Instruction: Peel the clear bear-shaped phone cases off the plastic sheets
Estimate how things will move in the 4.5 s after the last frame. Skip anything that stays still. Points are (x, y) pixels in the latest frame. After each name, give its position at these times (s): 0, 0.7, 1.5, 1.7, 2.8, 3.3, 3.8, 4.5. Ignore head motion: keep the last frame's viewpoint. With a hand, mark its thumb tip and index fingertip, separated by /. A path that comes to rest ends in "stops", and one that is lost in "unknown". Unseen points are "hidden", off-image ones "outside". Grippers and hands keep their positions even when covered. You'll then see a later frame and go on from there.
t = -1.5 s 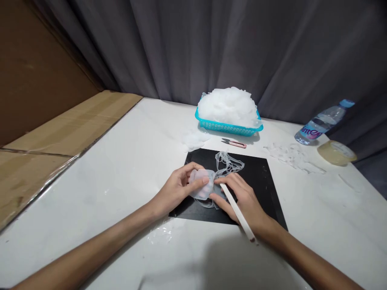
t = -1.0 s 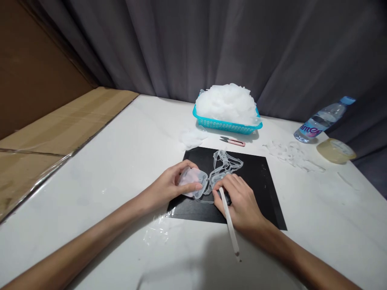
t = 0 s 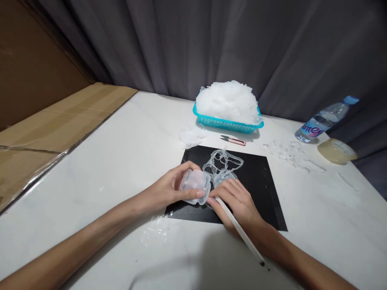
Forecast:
white craft knife: (239, 230) (258, 197) (245, 212) (243, 211) (254, 221) (258, 237) (253, 244) (310, 160)
clear bear-shaped case: (195, 186) (193, 187) (195, 192) (195, 191) (195, 198) (201, 201) (202, 198) (231, 187)
left hand: (207, 192)/(201, 179) (202, 202)/(195, 189) (205, 189)/(203, 189) (206, 190)/(204, 188) (204, 191)/(201, 195) (208, 199)/(204, 200) (209, 203)/(210, 204) (220, 203)/(218, 193)
right hand: (210, 197)/(209, 202) (229, 175)/(230, 184) (215, 188)/(204, 189) (210, 192)/(207, 197) (220, 192)/(213, 193) (217, 204)/(214, 201) (217, 206)/(212, 205) (294, 144)/(290, 146)

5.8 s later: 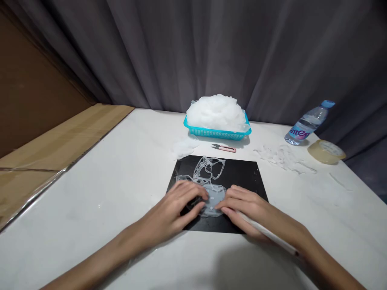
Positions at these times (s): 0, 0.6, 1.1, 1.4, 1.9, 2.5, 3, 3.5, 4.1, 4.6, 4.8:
white craft knife: (266, 232) (247, 220) (241, 223) (241, 225) (239, 225) (242, 242) (229, 236) (227, 242) (306, 172) (256, 201) (254, 197)
clear bear-shaped case: (212, 199) (211, 195) (207, 195) (206, 194) (207, 194) (210, 196) (205, 187) (200, 197) (189, 208) (212, 208) (209, 205)
tangle of clear plastic trimmings: (205, 171) (205, 171) (205, 171) (205, 171) (205, 171) (205, 171) (199, 175) (198, 177) (204, 223) (196, 248) (193, 248)
left hand: (200, 203)/(206, 201) (201, 204)/(208, 204) (196, 219)/(209, 214) (196, 219)/(210, 213) (196, 220)/(209, 216) (197, 218)/(208, 215) (201, 205)/(197, 221) (204, 202)/(204, 216) (190, 213)/(181, 222) (205, 205)/(208, 196) (203, 203)/(204, 204)
right hand: (224, 212)/(218, 216) (216, 215)/(217, 214) (212, 215)/(214, 214) (212, 214)/(214, 214) (210, 214)/(212, 213) (213, 213)/(216, 217) (210, 206)/(206, 199) (205, 211)/(203, 205) (274, 149)/(274, 153) (219, 193)/(217, 196) (223, 189)/(218, 190)

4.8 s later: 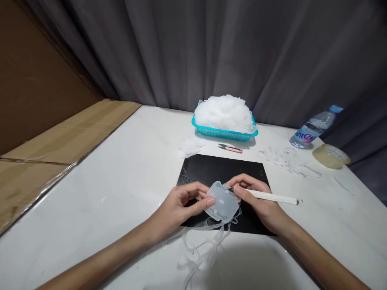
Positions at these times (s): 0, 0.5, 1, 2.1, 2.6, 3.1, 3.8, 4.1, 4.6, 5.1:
white craft knife: (266, 196) (275, 195) (275, 197) (250, 250) (328, 165) (324, 165) (308, 163) (282, 171) (269, 180) (264, 197)
clear bear-shaped case: (221, 202) (219, 198) (219, 200) (211, 192) (189, 186) (187, 156) (209, 103) hidden hidden hidden
tangle of clear plastic trimmings: (206, 242) (209, 238) (209, 239) (205, 242) (284, 151) (287, 156) stops
clear bear-shaped case: hidden hidden hidden hidden hidden hidden hidden hidden (191, 147) (211, 180)
left hand: (215, 199)/(215, 201) (213, 200)/(213, 200) (214, 197)/(215, 198) (203, 178)/(211, 185) (194, 172)/(199, 178) (185, 148)/(189, 145) (215, 101)/(210, 91) (198, 114)/(193, 106) (195, 151)/(193, 142) (206, 184)/(210, 188)
right hand: (235, 187)/(229, 188) (238, 180)/(232, 185) (233, 187)/(233, 203) (222, 224)/(229, 225) (298, 145)/(296, 155) (305, 157)/(303, 158) (299, 155)/(294, 153) (274, 165)/(267, 157) (262, 168)/(255, 166) (241, 183)/(234, 182)

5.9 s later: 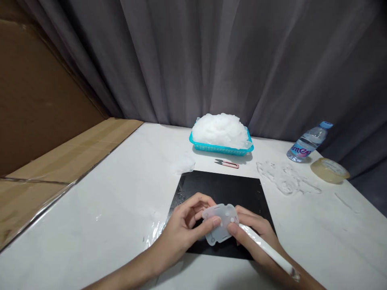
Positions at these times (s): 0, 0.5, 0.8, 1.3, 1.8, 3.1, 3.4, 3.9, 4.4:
white craft knife: (266, 248) (270, 239) (273, 238) (273, 238) (269, 237) (268, 233) (268, 239) (244, 220) (234, 211)
clear bear-shaped case: (220, 223) (221, 217) (224, 217) (220, 214) (222, 223) (220, 220) (221, 218) (212, 199) (211, 116)
left hand: (220, 220)/(216, 214) (215, 202)/(218, 210) (214, 199)/(219, 211) (218, 204)/(210, 211) (223, 216)/(219, 210) (221, 216)/(217, 214) (219, 215)/(217, 217) (214, 191)/(211, 195) (214, 106)/(210, 105)
right hand: (228, 224)/(232, 244) (235, 213)/(245, 238) (238, 209)/(242, 235) (237, 208)/(237, 230) (235, 213)/(235, 231) (236, 208)/(235, 224) (235, 214)/(230, 220) (231, 203)/(223, 202) (229, 202)/(221, 201)

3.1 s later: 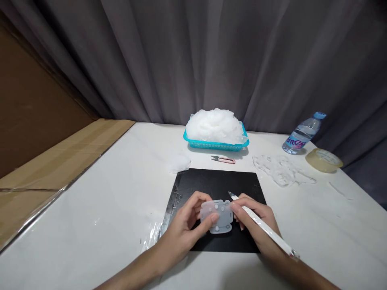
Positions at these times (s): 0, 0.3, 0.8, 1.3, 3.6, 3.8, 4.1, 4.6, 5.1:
white craft knife: (264, 226) (264, 232) (241, 215) (231, 206) hidden (230, 217) (260, 226) (276, 219) (276, 214)
clear bear-shaped case: (216, 217) (218, 215) (208, 196) (204, 112) hidden hidden hidden hidden hidden
clear bear-shaped case: hidden hidden hidden hidden (170, 160) (187, 163) (214, 189) (225, 198) (226, 202)
left hand: (217, 213)/(213, 211) (215, 212)/(214, 214) (210, 188)/(207, 192) (206, 101)/(202, 101) (166, 157)/(167, 157) (181, 160)/(183, 159) (208, 187)/(213, 180) (217, 196)/(225, 189) (214, 197)/(226, 191)
right hand: (232, 204)/(232, 220) (231, 210)/(227, 216) (228, 198)/(220, 198) (226, 198)/(218, 197) unknown

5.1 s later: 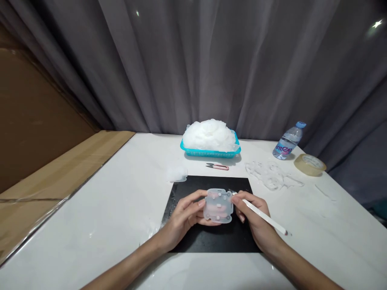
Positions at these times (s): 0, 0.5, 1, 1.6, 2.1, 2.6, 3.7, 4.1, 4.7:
white craft knife: (262, 215) (258, 215) (253, 214) (239, 139) (235, 143) (219, 170) (230, 169) (233, 168) (229, 168)
clear bear-shaped case: (218, 205) (218, 207) (221, 195) (230, 138) hidden hidden hidden hidden hidden
clear bear-shaped case: hidden hidden hidden (178, 178) (178, 179) (186, 180) (194, 190) (194, 188) (200, 189)
left hand: (207, 200)/(218, 196) (209, 202)/(220, 197) (198, 194)/(204, 182) (182, 181)/(181, 175) (181, 181)/(178, 180) (190, 183)/(182, 171) (197, 192)/(198, 189) (195, 188)/(197, 192) (195, 190)/(203, 192)
right hand: (232, 197)/(234, 209) (230, 198)/(230, 209) (228, 194)/(228, 202) (230, 131)/(231, 136) (221, 133)/(219, 137) (190, 174)/(196, 176) (198, 174)/(201, 177) (201, 170)/(206, 177) (201, 169)/(205, 176)

